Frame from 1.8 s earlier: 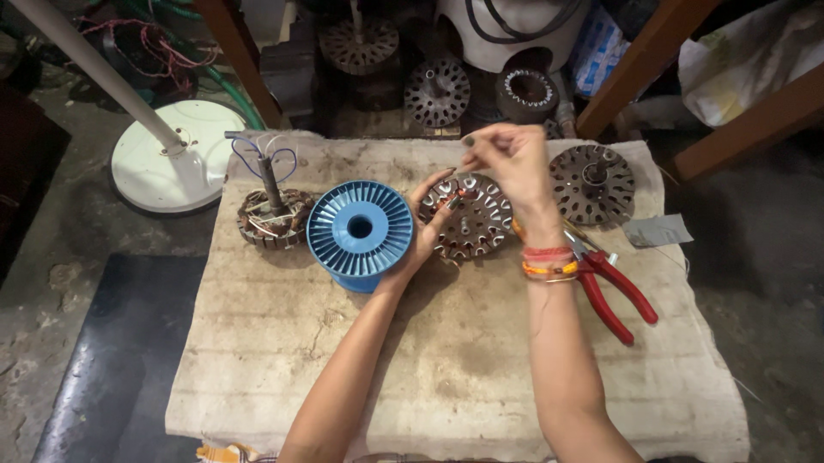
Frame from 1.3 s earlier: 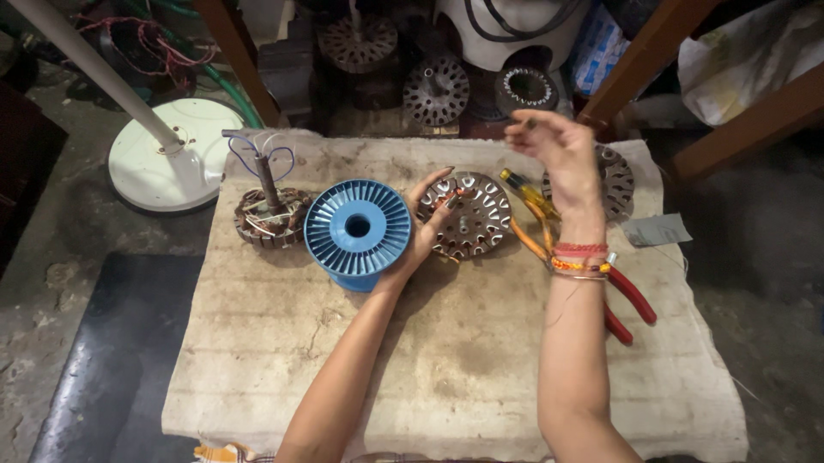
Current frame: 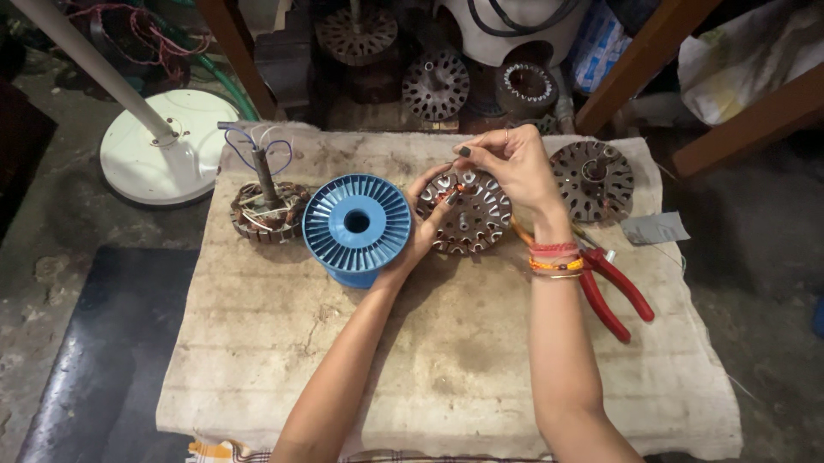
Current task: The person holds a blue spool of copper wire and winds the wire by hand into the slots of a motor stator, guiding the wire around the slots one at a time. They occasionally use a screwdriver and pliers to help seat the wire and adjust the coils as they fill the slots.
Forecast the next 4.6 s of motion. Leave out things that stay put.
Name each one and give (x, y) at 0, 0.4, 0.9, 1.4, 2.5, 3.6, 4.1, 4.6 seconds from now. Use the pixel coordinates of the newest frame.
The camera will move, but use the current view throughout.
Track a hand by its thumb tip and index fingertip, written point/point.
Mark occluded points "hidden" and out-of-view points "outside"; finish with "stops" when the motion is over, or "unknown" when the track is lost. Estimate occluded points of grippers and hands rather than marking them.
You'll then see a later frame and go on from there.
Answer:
thin copper wire: (460, 162) (537, 154) (498, 172) (490, 179) (457, 150) (454, 157) (456, 161) (528, 154)
right hand: (464, 151)/(458, 148) (549, 145)/(543, 143) (506, 169)/(504, 164) (496, 179)/(495, 164) (459, 142)/(458, 136) (460, 149)/(458, 141) (463, 150)/(452, 149) (536, 150)/(534, 141)

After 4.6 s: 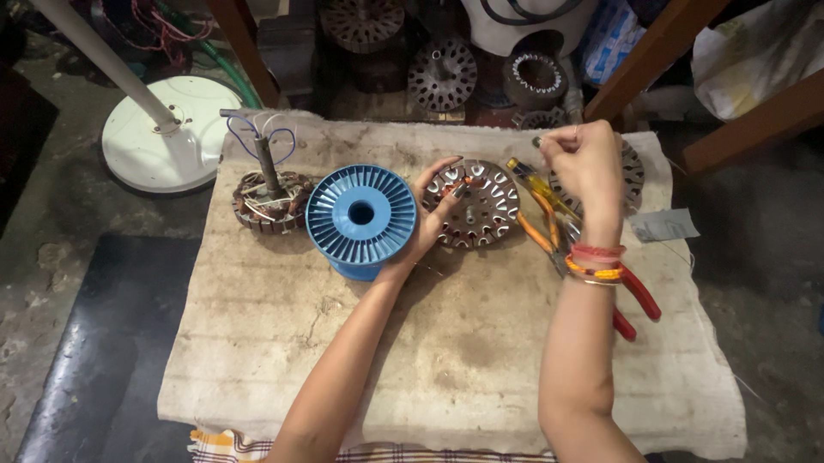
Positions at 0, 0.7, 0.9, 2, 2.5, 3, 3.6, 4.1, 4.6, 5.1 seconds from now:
thin copper wire: (534, 147) (505, 179) (498, 172) (458, 137) (482, 125) (573, 119) (490, 155) (464, 144) (509, 131) (537, 131)
right hand: (543, 143)/(541, 134) (508, 178)/(508, 161) (504, 171)/(506, 159) (458, 128)/(452, 124) (491, 116)/(483, 113) (583, 116)/(589, 96) (496, 152)/(489, 135) (471, 134)/(465, 125) (522, 117)/(523, 110) (552, 131)/(544, 111)

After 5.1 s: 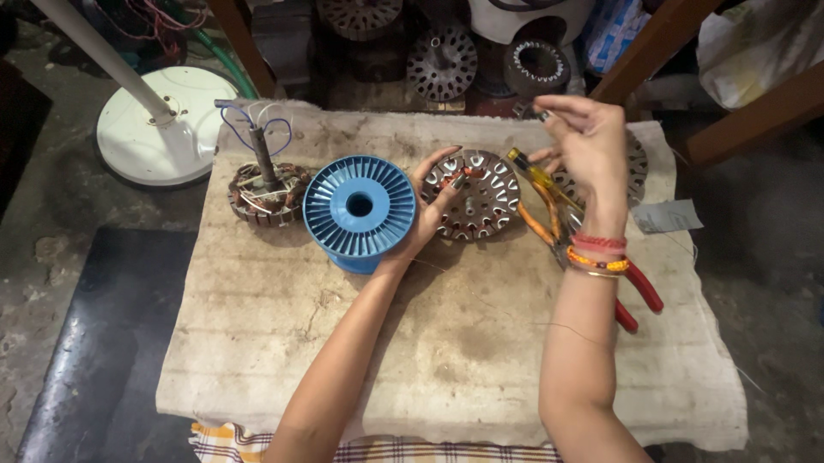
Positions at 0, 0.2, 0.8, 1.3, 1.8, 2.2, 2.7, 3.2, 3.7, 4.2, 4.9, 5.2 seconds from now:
thin copper wire: (538, 121) (498, 135) (494, 155) (485, 123) (456, 137) (465, 137) (459, 130) (452, 134) (531, 113) (559, 141) (494, 150) (500, 148)
right hand: (554, 121)/(546, 100) (499, 132)/(491, 97) (504, 153)/(496, 141) (490, 112)/(483, 109) (458, 127)/(463, 124) (468, 124)/(486, 119) (465, 119)/(478, 111) (454, 125)/(471, 117) (544, 103)/(559, 100) (572, 132)/(558, 105) (499, 144)/(487, 124) (513, 146)/(495, 121)

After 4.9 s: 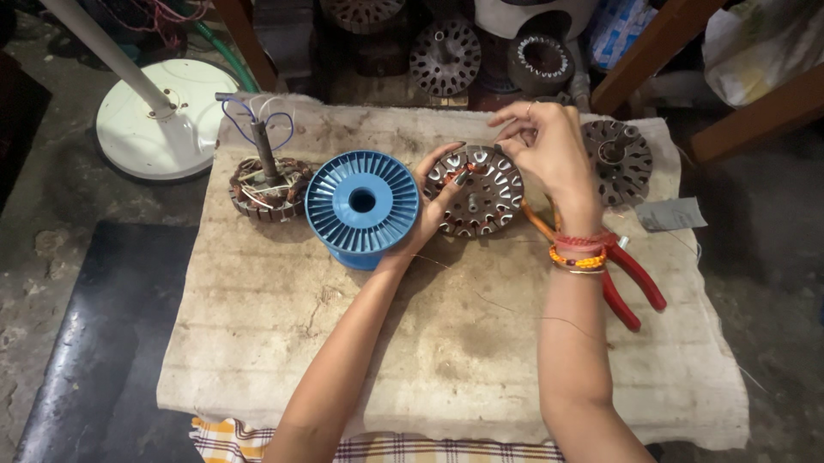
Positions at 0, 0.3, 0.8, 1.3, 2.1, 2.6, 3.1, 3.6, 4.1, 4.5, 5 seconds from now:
thin copper wire: (497, 147) (503, 145) (479, 120) (475, 128) (535, 138) (496, 159) (502, 136) (469, 126) (461, 147) (481, 171) (509, 171)
right hand: (502, 140)/(489, 119) (516, 143)/(498, 117) (484, 110)/(477, 90) (482, 117)/(483, 100) (547, 136)/(537, 88) (500, 164)/(491, 116) (510, 130)/(503, 101) (478, 119)/(472, 88) (467, 140)/(459, 104) (487, 171)/(477, 137) (519, 174)/(513, 136)

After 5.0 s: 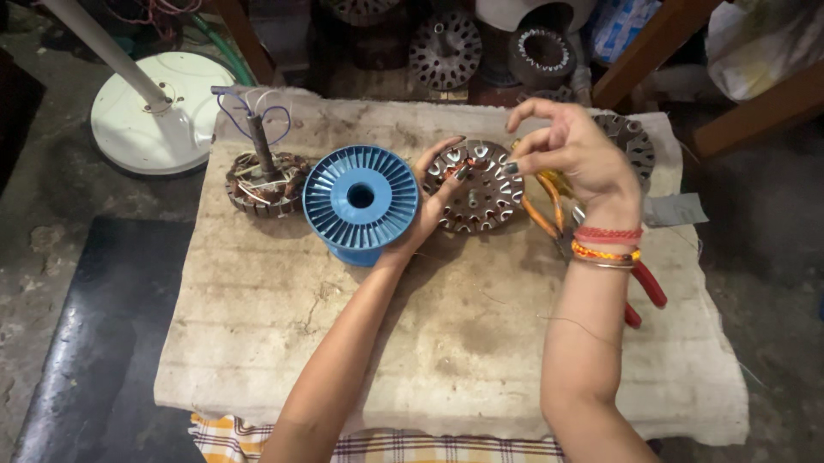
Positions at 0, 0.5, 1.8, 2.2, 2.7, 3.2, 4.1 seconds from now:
thin copper wire: (509, 166) (581, 127) (504, 139) (503, 140) (468, 115) (537, 110) (501, 156)
right hand: (519, 169)/(513, 131) (595, 125)/(610, 93) (510, 132)/(491, 99) (511, 143)/(496, 97) (471, 105)/(473, 60) (549, 109)/(563, 58) (507, 158)/(492, 107)

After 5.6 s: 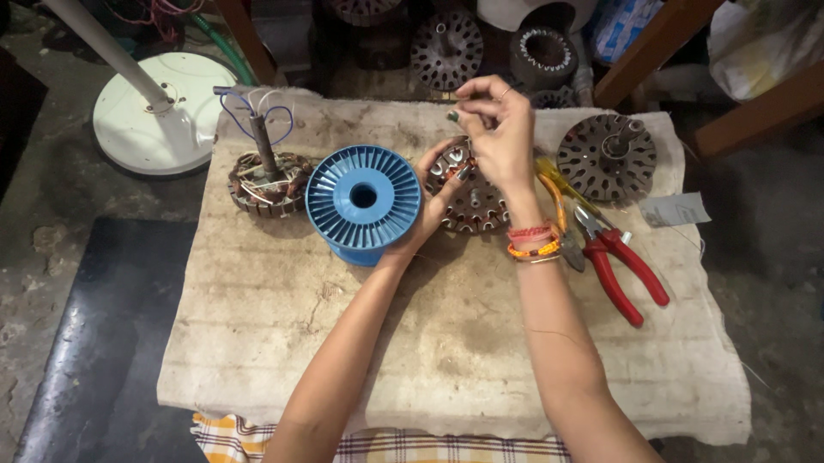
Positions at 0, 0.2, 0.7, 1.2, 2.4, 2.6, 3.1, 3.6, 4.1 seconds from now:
thin copper wire: (457, 125) (453, 125) (463, 135) (451, 143) (474, 143) (474, 143) (486, 146) (530, 152) (521, 132)
left hand: (465, 179)/(457, 138) (467, 179)/(459, 138) (467, 177)/(460, 136) (463, 177)/(446, 142) (467, 176)/(464, 139) (466, 176)/(463, 140) (468, 178)/(465, 139) (464, 177)/(459, 135) (453, 180)/(437, 135)
right hand: (457, 113)/(457, 90) (454, 116)/(458, 97) (464, 125)/(479, 111) (449, 141)/(456, 117) (485, 135)/(476, 99) (480, 140)/(470, 98) (497, 149)/(477, 98) (550, 156)/(534, 109) (542, 122)/(534, 86)

